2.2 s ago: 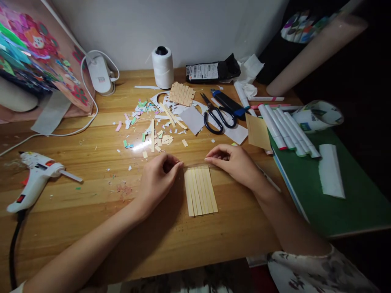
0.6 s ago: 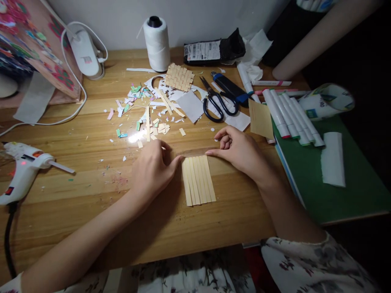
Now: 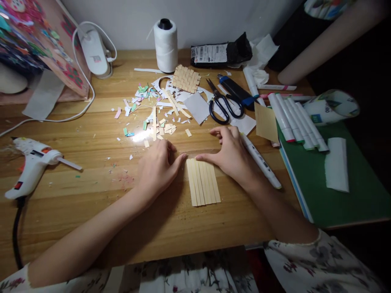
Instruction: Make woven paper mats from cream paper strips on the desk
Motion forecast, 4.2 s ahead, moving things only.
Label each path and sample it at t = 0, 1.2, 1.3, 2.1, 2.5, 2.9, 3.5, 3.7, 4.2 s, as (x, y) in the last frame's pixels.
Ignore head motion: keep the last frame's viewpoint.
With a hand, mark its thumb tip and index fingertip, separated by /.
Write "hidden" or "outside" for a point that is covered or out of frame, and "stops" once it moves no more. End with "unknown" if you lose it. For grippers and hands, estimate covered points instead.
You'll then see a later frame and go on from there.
cream paper sheet with red lines: (266, 123) (267, 120) (266, 120) (197, 155) (182, 147) (185, 143) (183, 142) (186, 142) (187, 144)
black scissors: (222, 104) (222, 104) (222, 104) (222, 104) (222, 104) (218, 103) (235, 122) (217, 138) (216, 145)
right hand: (196, 157)/(210, 134) (256, 135)/(270, 114) (256, 135)/(269, 116) (210, 173)/(209, 181) (243, 126)/(243, 119) (220, 111)/(222, 102) (219, 125)/(225, 127) (201, 142)/(211, 143) (200, 149)/(209, 149)

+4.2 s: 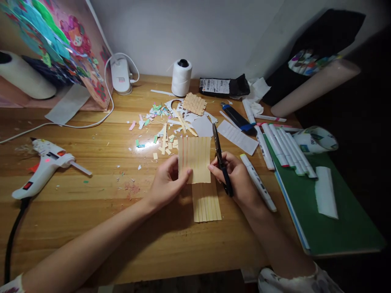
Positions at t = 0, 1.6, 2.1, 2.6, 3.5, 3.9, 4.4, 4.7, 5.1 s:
cream paper sheet with red lines: (195, 160) (192, 159) (160, 137) (169, 144) (172, 147) (175, 150) (177, 152) (180, 155) (182, 157)
black scissors: (222, 164) (220, 168) (211, 184) (201, 203) (202, 201) (202, 199) (203, 193) (206, 190) (206, 188)
left hand: (194, 170)/(193, 163) (196, 173)/(191, 160) (167, 147)/(166, 153) (175, 154)/(173, 155) (179, 155)/(177, 159) (183, 157)/(179, 161) (186, 160)/(183, 162) (190, 163)/(182, 170) (190, 164)/(184, 171)

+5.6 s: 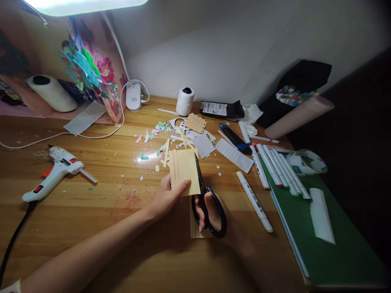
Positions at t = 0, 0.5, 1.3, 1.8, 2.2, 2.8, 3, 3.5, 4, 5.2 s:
cream paper sheet with red lines: (185, 172) (186, 173) (176, 162) (165, 156) (167, 158) (167, 159) (171, 162) (175, 165) (178, 167) (187, 176)
black scissors: (205, 198) (206, 192) (208, 191) (199, 214) (199, 212) (197, 211) (198, 210) (199, 208) (199, 205) (204, 202)
left hand: (192, 179)/(185, 184) (194, 181)/(189, 184) (181, 168)/(180, 175) (171, 161)/(174, 164) (174, 163)/(176, 168) (174, 164)/(175, 170) (177, 166)/(177, 174) (180, 170)/(182, 173) (182, 173)/(186, 175) (191, 182)/(191, 191)
right hand: (203, 193)/(193, 204) (207, 186)/(195, 206) (216, 185)/(194, 197) (206, 210)/(185, 219) (204, 207)/(188, 217) (202, 210)/(188, 218) (203, 209)/(187, 218) (203, 206)/(188, 215) (200, 205)/(188, 213) (206, 196)/(197, 216)

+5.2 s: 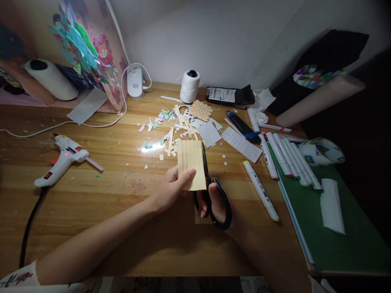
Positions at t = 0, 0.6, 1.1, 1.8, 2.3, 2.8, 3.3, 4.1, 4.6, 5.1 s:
cream paper sheet with red lines: (191, 164) (193, 166) (180, 153) (172, 147) (171, 146) (173, 148) (180, 154) (185, 159) (189, 164) (194, 169)
black scissors: (210, 190) (210, 188) (205, 191) (200, 202) (198, 200) (200, 200) (200, 200) (203, 195) (206, 194) (208, 191)
left hand: (195, 170)/(196, 179) (198, 170)/(192, 183) (185, 158)/(185, 166) (179, 152)/(179, 161) (179, 151)/(181, 158) (181, 153)/(184, 160) (187, 159)/(189, 167) (192, 165)/(194, 172) (196, 170)/(198, 178) (201, 175)/(202, 185)
right hand: (212, 184)/(202, 203) (211, 182)/(201, 199) (216, 190)/(192, 198) (206, 199)/(188, 209) (201, 202)/(191, 210) (202, 200)/(192, 208) (206, 198)/(190, 203) (206, 192)/(192, 200) (212, 193)/(192, 201) unknown

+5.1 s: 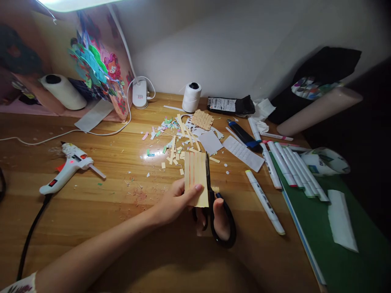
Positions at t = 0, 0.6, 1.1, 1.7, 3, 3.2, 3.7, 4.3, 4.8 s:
cream paper sheet with red lines: (196, 178) (196, 176) (170, 151) (173, 155) (177, 158) (176, 158) (178, 159) (182, 163) (186, 169)
black scissors: (211, 201) (213, 197) (200, 217) (201, 216) (201, 214) (201, 213) (201, 211) (202, 212) (204, 209)
left hand: (203, 185)/(204, 195) (202, 182)/(203, 193) (178, 156)/(172, 171) (181, 161)/(180, 172) (181, 161)/(178, 178) (180, 161)/(177, 178) (181, 163)/(180, 179) (185, 167)/(182, 183) (189, 172)/(185, 189)

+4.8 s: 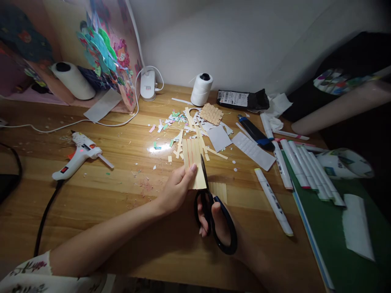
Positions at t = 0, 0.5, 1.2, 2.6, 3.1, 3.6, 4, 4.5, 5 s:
cream paper sheet with red lines: (194, 163) (197, 168) (201, 172) (178, 146) (180, 148) (179, 149) (181, 150) (184, 153) (187, 155)
black scissors: (210, 204) (212, 204) (215, 202) (208, 209) stops
left hand: (196, 166)/(192, 183) (200, 171)/(197, 188) (204, 174)/(204, 194) (183, 150)/(180, 167) (186, 153)/(184, 170) (185, 153)/(182, 170) (186, 154)/(187, 170) (184, 156)/(182, 173) (188, 159)/(184, 176)
right hand: (215, 203)/(198, 211) (216, 202)/(199, 211) (219, 201)/(203, 216) (219, 209)/(196, 217) (212, 212)/(195, 218) (206, 211)/(198, 221) (208, 212)/(198, 220) (210, 214)/(196, 218) (210, 213)/(196, 216)

